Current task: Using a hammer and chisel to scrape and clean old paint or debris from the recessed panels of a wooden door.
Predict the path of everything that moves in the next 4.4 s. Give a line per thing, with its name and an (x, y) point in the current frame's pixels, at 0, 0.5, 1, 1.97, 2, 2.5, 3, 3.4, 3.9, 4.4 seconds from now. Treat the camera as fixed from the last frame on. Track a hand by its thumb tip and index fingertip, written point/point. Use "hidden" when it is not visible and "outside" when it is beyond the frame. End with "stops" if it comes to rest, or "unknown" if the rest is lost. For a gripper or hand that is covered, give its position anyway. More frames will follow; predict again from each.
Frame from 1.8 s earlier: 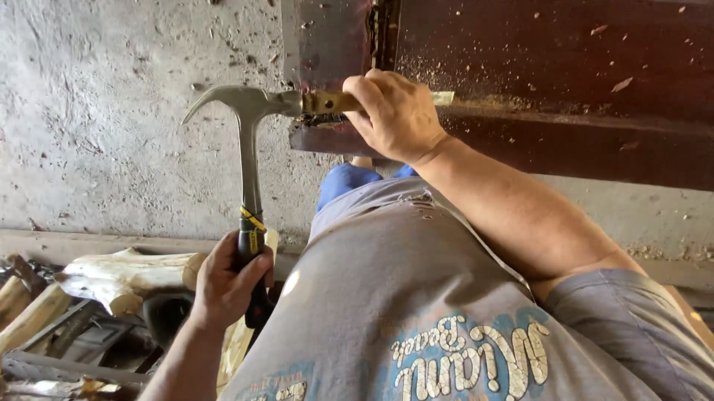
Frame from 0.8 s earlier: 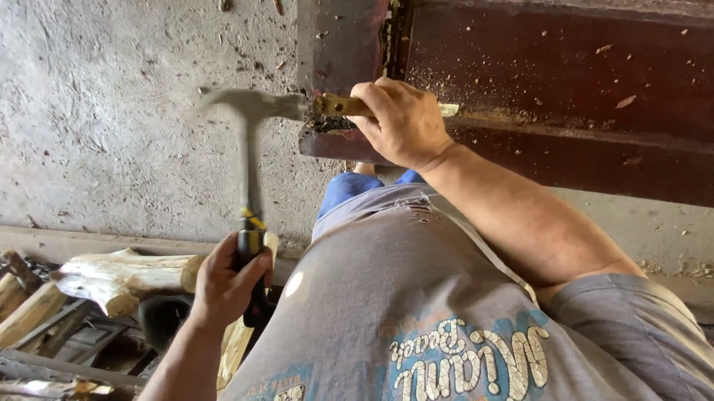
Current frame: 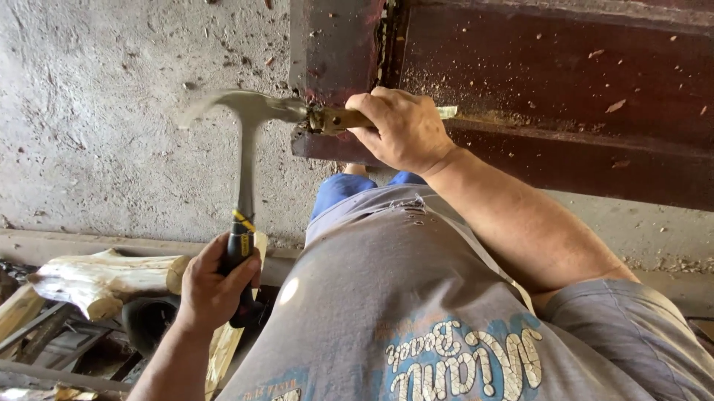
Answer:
steel claw hammer with black and yellow grip: (244, 187) (255, 189) (259, 184) (250, 165) (252, 169) (271, 183) (289, 199) (289, 210) (308, 199) (301, 199)
chisel with yellow wooden handle: (383, 117) (391, 115) (400, 110) (410, 106) (410, 109) (424, 113) (428, 118) (430, 121) stops
left hand: (256, 259)/(254, 257) (258, 256)/(257, 253) (260, 254)/(259, 244) (268, 240)/(266, 234) (271, 240)/(268, 232) (273, 252)/(267, 233) (291, 261)/(278, 238) (300, 257)/(284, 243) (309, 243)/(298, 231) (308, 235)/(296, 230)
right hand: (349, 118)/(354, 108) (355, 115)/(361, 110) (365, 107)/(370, 100) (382, 105)/(381, 98) (382, 105)/(381, 98) (397, 107)/(400, 98) (402, 113)/(403, 104) (406, 122)/(403, 114) (405, 124)/(402, 116) (407, 116)/(405, 112)

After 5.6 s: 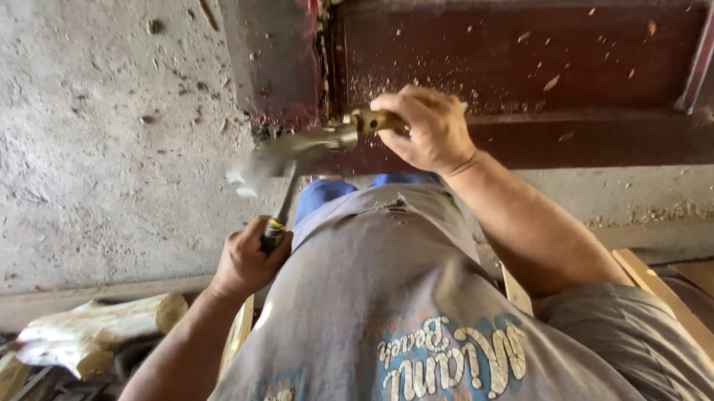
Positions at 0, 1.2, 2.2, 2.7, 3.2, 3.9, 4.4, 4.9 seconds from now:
steel claw hammer with black and yellow grip: (286, 200) (285, 195) (289, 195) (276, 187) (294, 181) (347, 183) (346, 217) (376, 217)
chisel with yellow wooden handle: (406, 117) (412, 117) (418, 118) (436, 118) (661, 93) outside (614, 103) (613, 118)
left hand: (290, 237)/(277, 233) (289, 230)/(279, 226) (286, 230)/(278, 223) (282, 228)/(270, 223) (286, 224)/(274, 216) (349, 234)/(330, 238) (354, 268)/(338, 267) (390, 261)/(376, 268)
right hand: (381, 115)/(378, 112) (386, 117)/(377, 108) (391, 122)/(383, 111) (407, 119)/(402, 109) (652, 74)/(647, 66) (693, 176)/outside (622, 144)/(671, 86) (640, 134)/(638, 107)

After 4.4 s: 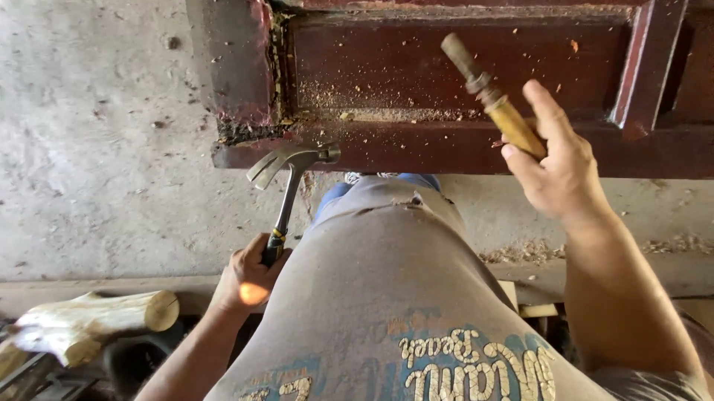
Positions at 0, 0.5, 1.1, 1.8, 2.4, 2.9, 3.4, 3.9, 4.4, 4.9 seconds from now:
steel claw hammer with black and yellow grip: (286, 208) (315, 210) (415, 255) (421, 263) (385, 292) (413, 337) (401, 286) (402, 300) (396, 289) (397, 295)
chisel with yellow wooden handle: (498, 106) (521, 124) (535, 121) (513, 128) (485, 131) (462, 134) (450, 129) (419, 125) (397, 129) (382, 132)
left hand: (288, 256)/(275, 255) (326, 254)/(311, 259) (448, 297)/(434, 296) (460, 302)/(445, 301) (417, 305)/(407, 299) (417, 327)/(417, 319) (423, 308)/(408, 303) (418, 317)/(407, 316) (411, 308)/(399, 302) (415, 312)/(405, 309)
right hand: (511, 144)/(538, 90) (546, 141)/(539, 115) (570, 133)/(551, 123) (544, 139)/(518, 127) unknown

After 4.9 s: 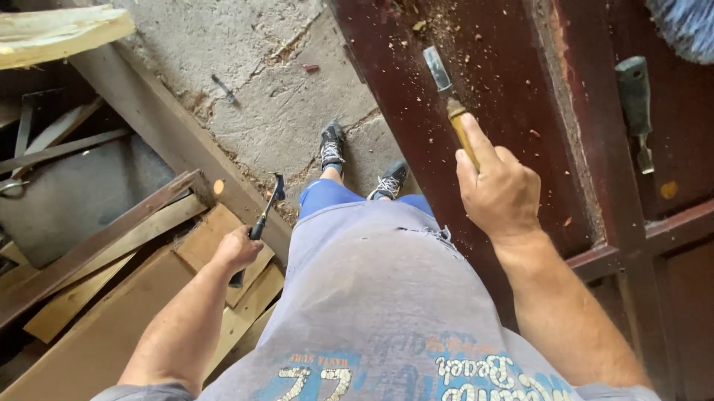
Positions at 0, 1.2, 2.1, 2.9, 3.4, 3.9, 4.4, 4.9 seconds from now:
steel claw hammer with black and yellow grip: (262, 218) (254, 218) (282, 225) (264, 184) (260, 189) (267, 189) (266, 186) (276, 190)
chisel with yellow wooden handle: (456, 110) (456, 121) (502, 199) (482, 144) (482, 154) (481, 148) (597, 157) outside
left hand: (261, 243)/(254, 233) (251, 246)/(246, 234) (283, 249)/(271, 234) (260, 212)/(252, 195) (259, 214)/(252, 200) (264, 215)/(257, 202) (263, 211)/(257, 198) (264, 217)/(263, 209)
right hand: (461, 147)/(462, 110) (462, 164)/(466, 130) (507, 230)/(506, 200) (488, 190)/(485, 157) (489, 195)/(486, 161) (488, 191)/(484, 156) (575, 200)/(612, 177) (704, 192)/outside

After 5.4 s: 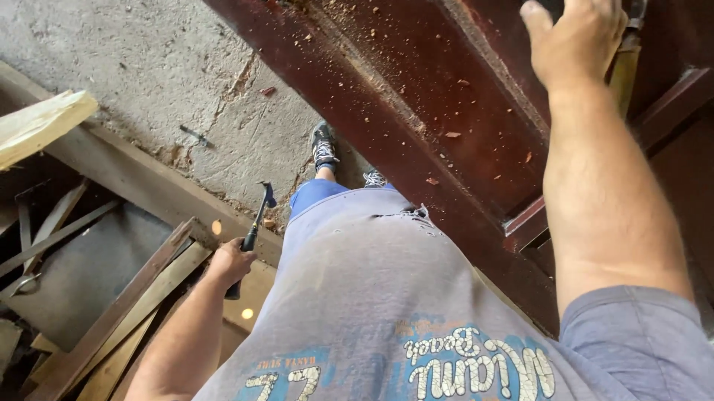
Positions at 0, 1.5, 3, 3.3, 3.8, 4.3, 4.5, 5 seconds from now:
steel claw hammer with black and yellow grip: (253, 229) (256, 227) (262, 220) (259, 223) (256, 224) (250, 227) (248, 223) (248, 214)
chisel with dark green handle: hidden (444, 144) (418, 127) (405, 114) (401, 109) (379, 84) (402, 105) (406, 109)
left hand: (252, 255)/(248, 246) (257, 248)/(251, 238) (262, 244)/(255, 232) (259, 247)/(254, 236) (257, 247)/(248, 236) (253, 248)/(245, 238) (250, 246)/(242, 236) (249, 240)/(240, 230)
right hand: (525, 6)/outside (452, 170)/(455, 149) (424, 154)/(412, 129) (416, 144)/(403, 119) (403, 137)/(389, 109) (383, 117)/(365, 85) (402, 135)/(385, 106) (406, 141)/(391, 113)

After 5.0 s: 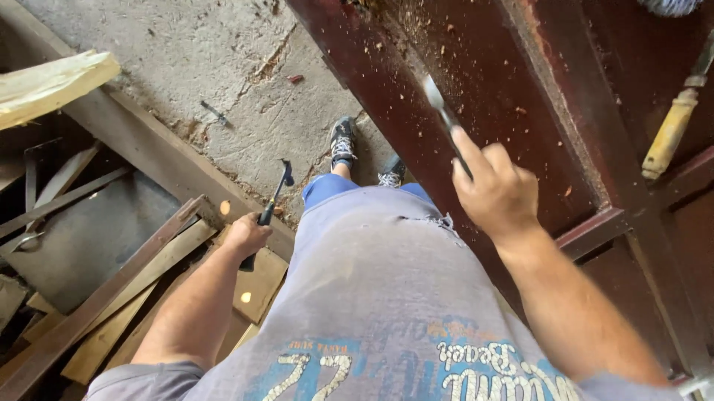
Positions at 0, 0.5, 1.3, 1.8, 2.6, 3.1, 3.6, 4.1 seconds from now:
steel claw hammer with black and yellow grip: (270, 205) (267, 210) (261, 208) (256, 206) (239, 189) (206, 152) outside (517, 54)
chisel with dark green handle: (452, 125) (431, 96) (413, 68) (408, 59) (397, 36) (503, 139) (567, 210) (602, 258)
left hand: (270, 231)/(260, 220) (266, 234)/(258, 221) (262, 230)/(254, 219) (255, 227)/(247, 215) (236, 215)/(229, 204) (208, 180)/(205, 169) (190, 39)/outside (450, 66)/(491, 30)
right hand: (460, 161)/(452, 133) (451, 132)/(438, 104) (433, 111)/(420, 80) (425, 97)/(414, 66) (414, 87)/(402, 50) (487, 173)/(518, 146) (542, 234)/(573, 222) (573, 280)/(603, 270)

